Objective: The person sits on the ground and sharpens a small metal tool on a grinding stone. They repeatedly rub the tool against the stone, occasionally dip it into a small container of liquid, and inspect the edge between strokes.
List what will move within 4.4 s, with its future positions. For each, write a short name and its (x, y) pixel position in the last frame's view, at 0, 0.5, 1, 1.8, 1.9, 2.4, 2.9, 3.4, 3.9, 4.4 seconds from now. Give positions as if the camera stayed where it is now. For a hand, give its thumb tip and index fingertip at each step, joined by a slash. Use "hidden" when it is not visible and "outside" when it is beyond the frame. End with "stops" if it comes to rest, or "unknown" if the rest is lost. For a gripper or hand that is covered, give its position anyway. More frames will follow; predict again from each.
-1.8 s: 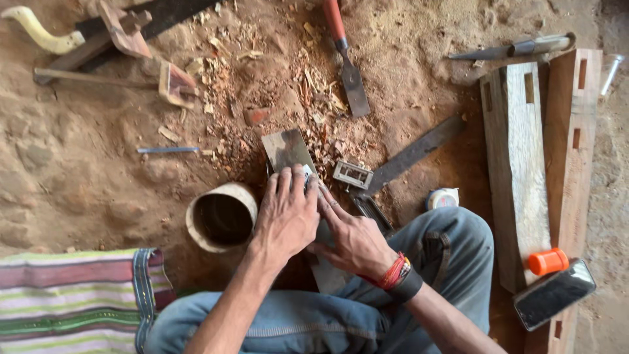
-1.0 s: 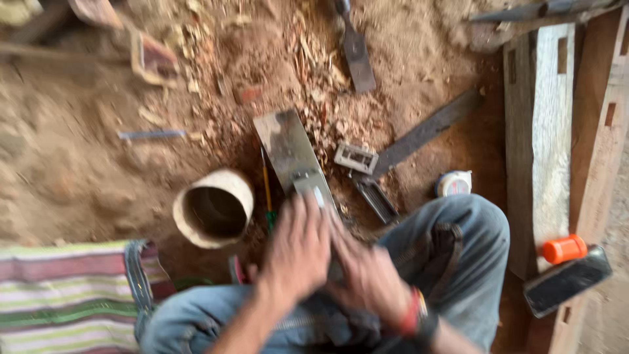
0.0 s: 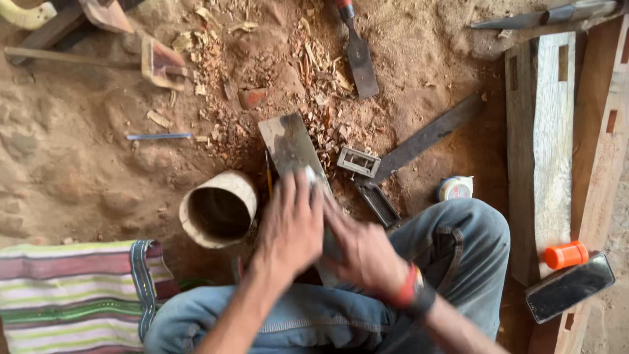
small flat metal blade: (312, 180) (308, 169) (316, 174) (324, 203) (314, 172) (312, 163) (321, 167) (311, 162) (307, 159) (301, 152)
left hand: (312, 210)/(310, 179) (311, 201)/(309, 169) (320, 207)/(315, 175) (327, 237)/(321, 201) (316, 205)/(313, 172) (313, 195)/(309, 166) (325, 202)/(319, 172) (320, 195)/(315, 165) (314, 186)/(309, 158) (307, 179)/(302, 153)
right hand: (327, 261)/(327, 196) (325, 252)/(328, 189) (333, 255)/(333, 194) (336, 270)/(332, 214) (331, 251)/(330, 189) (329, 245)/(329, 184) (337, 245)/(335, 189) (328, 238)/(328, 183) (323, 235)/(320, 176) (316, 224)/(316, 167)

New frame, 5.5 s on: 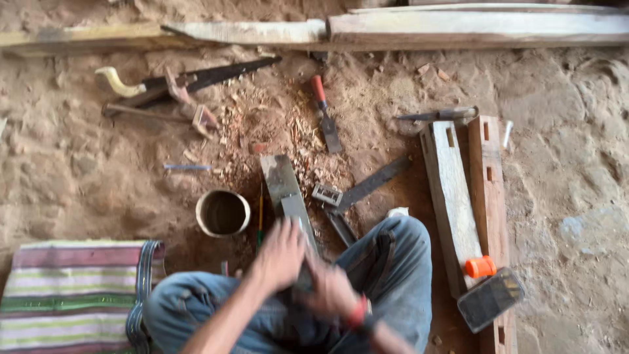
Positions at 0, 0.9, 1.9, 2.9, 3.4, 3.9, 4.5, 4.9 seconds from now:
small flat metal blade: (301, 228) (297, 204) (299, 218) (295, 227) (296, 231) (300, 234) (297, 220) (300, 236)
left hand: (296, 252)/(299, 227) (293, 225)/(293, 204) (295, 241)/(297, 218) (293, 247)/(293, 227) (290, 251)/(294, 228) (297, 257)/(297, 234) (294, 242)/(294, 219) (296, 257)/(298, 232)
right hand: (296, 294)/(307, 239) (299, 262)/(306, 212) (296, 279)/(308, 229) (297, 291)/(302, 240) (293, 291)/(300, 240) (298, 301)/(306, 247) (295, 282)/(301, 234) (297, 300)/(305, 245)

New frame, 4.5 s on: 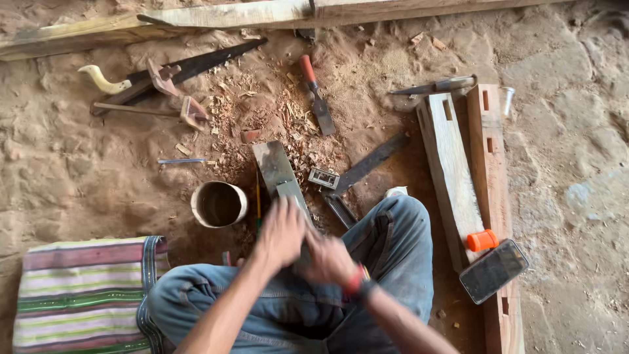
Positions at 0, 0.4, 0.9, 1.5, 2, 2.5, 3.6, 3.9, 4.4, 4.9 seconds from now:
small flat metal blade: (297, 206) (300, 221) (297, 216) (290, 182) (289, 182) (284, 177) (287, 181) (292, 192) (289, 187) (285, 182)
left hand: (295, 228)/(293, 205) (298, 242)/(299, 218) (296, 234)/(297, 214) (288, 200)/(289, 179) (286, 196)/(284, 179) (284, 199)/(283, 184) (288, 201)/(287, 185) (291, 210)/(291, 187) (288, 202)/(287, 188) (289, 200)/(291, 184)
right hand: (298, 267)/(301, 220) (302, 284)/(306, 230) (304, 281)/(303, 224) (290, 238)/(296, 190) (291, 233)/(295, 191) (296, 234)/(294, 195) (301, 235)/(299, 192) (299, 245)/(301, 198) (299, 226)/(293, 190) (290, 239)/(297, 191)

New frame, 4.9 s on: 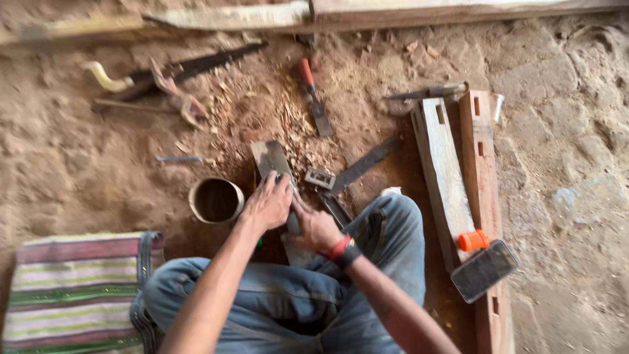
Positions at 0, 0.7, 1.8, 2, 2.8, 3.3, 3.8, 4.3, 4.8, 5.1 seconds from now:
small flat metal blade: (281, 182) (293, 211) (291, 211) (277, 175) (286, 209) (283, 206) (283, 198) (279, 191) (280, 189) (291, 218)
left hand: (285, 200)/(287, 185) (290, 227)/(290, 213) (292, 229)/(292, 211) (283, 192)/(280, 181) (287, 228)/(291, 209) (283, 224)/(285, 203) (286, 220)/(287, 203) (281, 211)/(283, 193) (286, 203)/(286, 188) (292, 235)/(292, 223)
right hand: (285, 239)/(293, 191) (297, 266)/(298, 218) (298, 273)/(301, 225) (295, 231)/(292, 187) (291, 275)/(296, 219) (298, 246)/(293, 215) (300, 247)/(292, 211) (292, 238)/(289, 202) (295, 233)/(288, 196) (305, 276)/(298, 231)

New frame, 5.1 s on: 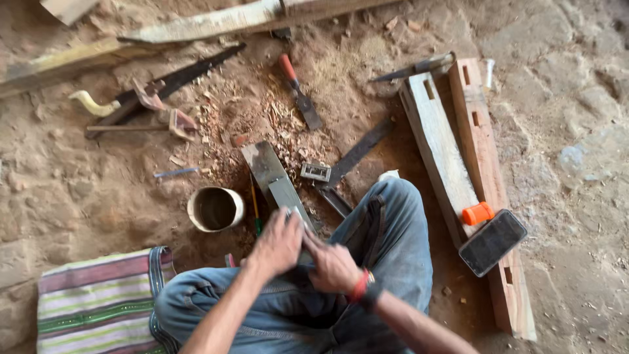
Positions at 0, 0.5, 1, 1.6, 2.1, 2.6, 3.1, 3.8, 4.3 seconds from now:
small flat metal blade: (294, 215) (299, 221) (296, 219) (285, 202) (281, 192) (276, 182) (276, 181) (283, 191) (292, 193)
left hand: (297, 232)/(296, 220) (299, 238)/(300, 220) (300, 243)/(302, 221) (291, 222)/(290, 201) (288, 210)/(285, 196) (283, 201)/(282, 187) (286, 201)/(285, 190) (287, 213)/(287, 212) (298, 215)/(295, 203)
right hand: (315, 270)/(302, 228) (306, 278)/(306, 225) (310, 281)/(306, 230) (313, 260)/(299, 214) (299, 246)/(293, 204) (298, 231)/(290, 190) (297, 235)/(293, 196) (290, 251)/(292, 201) (299, 252)/(303, 201)

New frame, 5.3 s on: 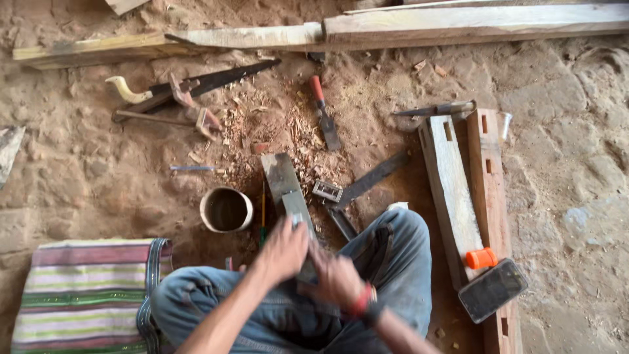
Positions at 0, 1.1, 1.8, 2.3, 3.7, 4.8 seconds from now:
small flat metal blade: (297, 222) (296, 216) (283, 185) (287, 182) (295, 199) (288, 189)
left hand: (300, 241)/(299, 234) (298, 236)/(300, 222) (293, 202)/(292, 196) (293, 201)/(293, 194) (296, 213)/(292, 200) (292, 211)/(288, 187)
right hand: (298, 282)/(307, 231) (296, 279)/(308, 222) (297, 241)/(300, 196) (301, 244)/(304, 194) (301, 253)/(303, 207) (296, 242)/(301, 194)

